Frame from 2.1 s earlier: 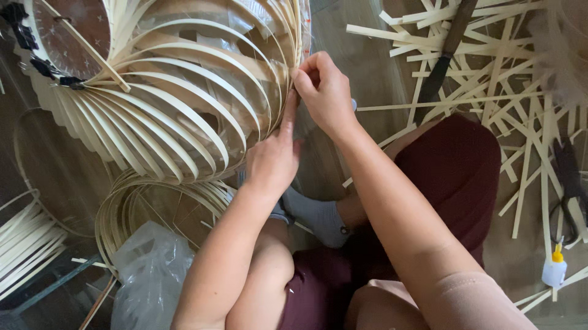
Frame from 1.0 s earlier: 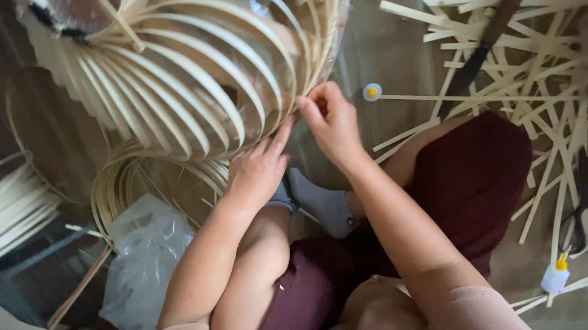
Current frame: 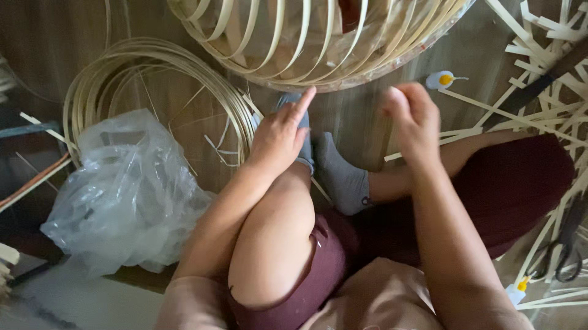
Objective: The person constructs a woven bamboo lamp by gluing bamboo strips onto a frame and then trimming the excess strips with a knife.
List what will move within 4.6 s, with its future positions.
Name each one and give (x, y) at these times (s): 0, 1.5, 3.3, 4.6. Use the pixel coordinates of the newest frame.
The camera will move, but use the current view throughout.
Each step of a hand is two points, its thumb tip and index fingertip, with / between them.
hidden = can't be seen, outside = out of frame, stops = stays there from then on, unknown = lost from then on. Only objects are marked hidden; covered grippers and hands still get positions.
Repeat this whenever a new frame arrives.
woven bamboo lamp on mold: (317, 32) (308, 55) outside outside
left hand: (308, 127)/(312, 82) (294, 113)/(296, 88) (282, 106)/(275, 97) (230, 112)/(235, 99)
right hand: (390, 92)/(387, 97) (429, 98)/(430, 100) outside/(471, 0) outside

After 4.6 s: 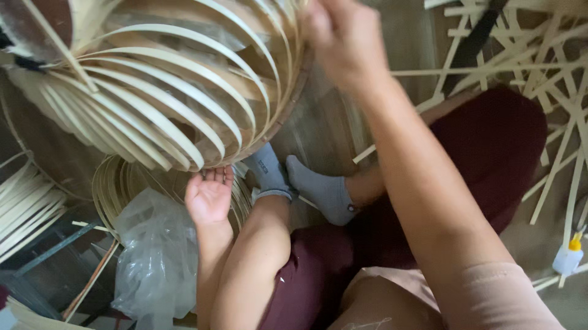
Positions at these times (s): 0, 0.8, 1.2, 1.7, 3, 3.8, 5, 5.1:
woven bamboo lamp on mold: (165, 69) (201, 46) (203, 46) (203, 78) (132, 57) (142, 21) (155, 29) (155, 29)
glue bottle with yellow nozzle: (379, 76) (379, 76) (379, 76) (379, 76) (340, 84) (422, 48) (402, 67) (400, 65)
left hand: (195, 175)/(200, 160) (203, 175)/(205, 166) (195, 180)/(193, 166) (181, 183)/(178, 168) (168, 186)/(165, 173) (310, 88)/(331, 38) (271, 102)/(224, 52) (270, 103)/(218, 53)
right hand: (308, 9)/(318, 16) (316, 7)/(329, 14) (334, 20)/(334, 33) (306, 23)/(313, 33) (356, 96)/(338, 68) (407, 62)/(436, 25) (383, 79)/(412, 43) (381, 76)/(410, 43)

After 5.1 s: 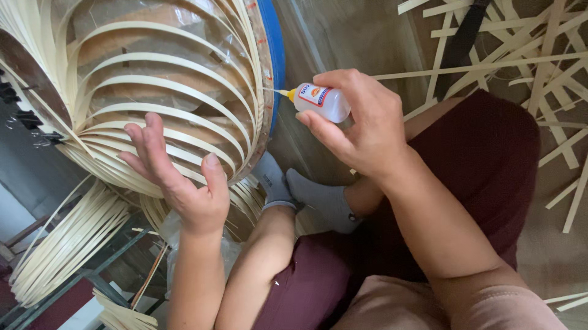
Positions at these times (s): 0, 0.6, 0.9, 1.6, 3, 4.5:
woven bamboo lamp on mold: (138, 92) (138, 92) (138, 92) (201, 47) (199, 65) (165, 108)
glue bottle with yellow nozzle: (321, 101) (324, 87) (350, 42) (363, 46) hidden hidden
black binder clip: (51, 138) (51, 138) (51, 138) (51, 138) (106, 166) hidden
left hand: (211, 153)/(146, 131) (187, 162)/(113, 149) (120, 202)/(52, 211) (189, 181)/(200, 167) (198, 215)/(218, 185) (158, 225)/(114, 210)
right hand: (303, 115)/(320, 81) (313, 98)/(326, 67) (348, 67)/(353, 29) (368, 78)/(391, 44) (95, 188)/(84, 178) (25, 199)/(43, 185)

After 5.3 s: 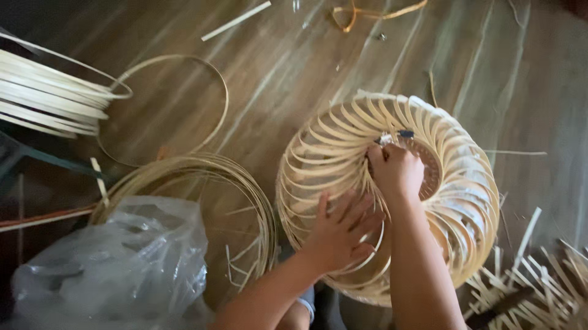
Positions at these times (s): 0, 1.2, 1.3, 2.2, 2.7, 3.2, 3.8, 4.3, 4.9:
woven bamboo lamp on mold: (388, 197) (387, 195) (384, 194) (378, 192) (391, 195) (396, 190) (402, 206) (408, 199) (406, 194)
black binder clip: hidden hidden hidden (482, 143) (503, 212) (525, 287) hidden hidden hidden
black binder clip: hidden hidden hidden (477, 140) (509, 212) (539, 282) hidden hidden hidden
black binder clip: (375, 153) (375, 153) (375, 153) (477, 137) (508, 212) (537, 283) hidden hidden hidden
black binder clip: (382, 140) (465, 113) (456, 133) (479, 141) (507, 212) (535, 283) hidden hidden hidden
black binder clip: (405, 134) (405, 134) (405, 134) (405, 134) (419, 136) (541, 280) (396, 294) hidden hidden
right hand: (373, 146)/(381, 154) (454, 130)/(454, 115) (443, 146)/(445, 127) (506, 129)/(487, 125) (417, 140)/(422, 129) (568, 291)/(547, 265) (388, 282)/(393, 283) (451, 283)/(458, 283) (425, 232)/(429, 235)

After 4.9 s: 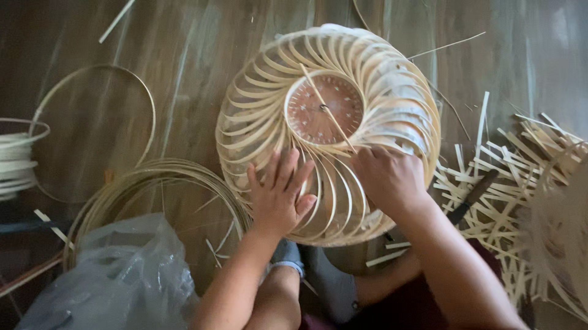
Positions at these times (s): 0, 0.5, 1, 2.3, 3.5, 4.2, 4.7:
woven bamboo lamp on mold: (328, 135) (323, 142) (323, 133) (308, 155) (305, 160) (319, 146) (319, 146)
knife with wooden handle: (470, 200) (470, 200) (470, 200) (471, 120) (327, 144) (345, 110) (363, 116)
short thin bamboo stick: (328, 110) (325, 115) (503, 229) hidden hidden hidden hidden
left hand: (316, 195)/(308, 161) (331, 188)/(329, 151) (319, 165)/(321, 142) (306, 177)/(300, 166) (305, 185)/(297, 167) (288, 178)/(266, 149) (284, 178)/(267, 149)
right hand: (359, 164)/(366, 165) (345, 163)/(359, 170) (503, 298)/(503, 294) (506, 163)/(501, 146) (352, 160)/(351, 141) (371, 94)/(378, 99) (384, 90)/(378, 103)

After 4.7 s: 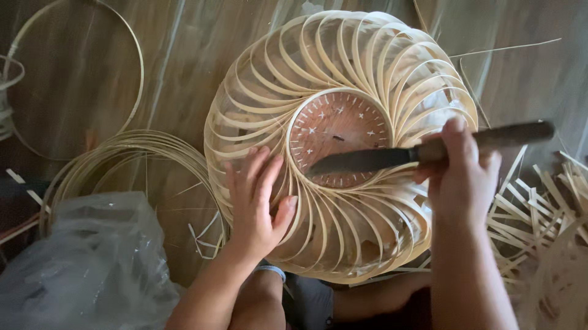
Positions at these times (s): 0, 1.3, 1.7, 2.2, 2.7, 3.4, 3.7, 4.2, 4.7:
woven bamboo lamp on mold: (338, 147) (348, 147) (347, 170) (336, 162) (329, 155) (329, 121) stops
knife with wooden handle: (418, 154) (381, 208) (399, 167) (425, 171) (523, 157) (357, 239) (370, 252) (420, 274) (404, 265)
left hand: (291, 196)/(278, 158) (289, 196)/(282, 155) (298, 209)/(297, 174) (303, 208)/(311, 198) (302, 192)/(298, 189) (337, 245)/(358, 225) (343, 246)/(346, 220) (344, 247)/(350, 214) (200, 173)/(198, 164)
right hand: (457, 121)/(441, 135) (401, 212)/(401, 204) (424, 145)/(409, 151) (451, 144)/(433, 154) (578, 151)/(557, 149) (353, 311)/(342, 289) (355, 291)/(384, 285) (433, 257)/(420, 254) (423, 241)/(413, 244)

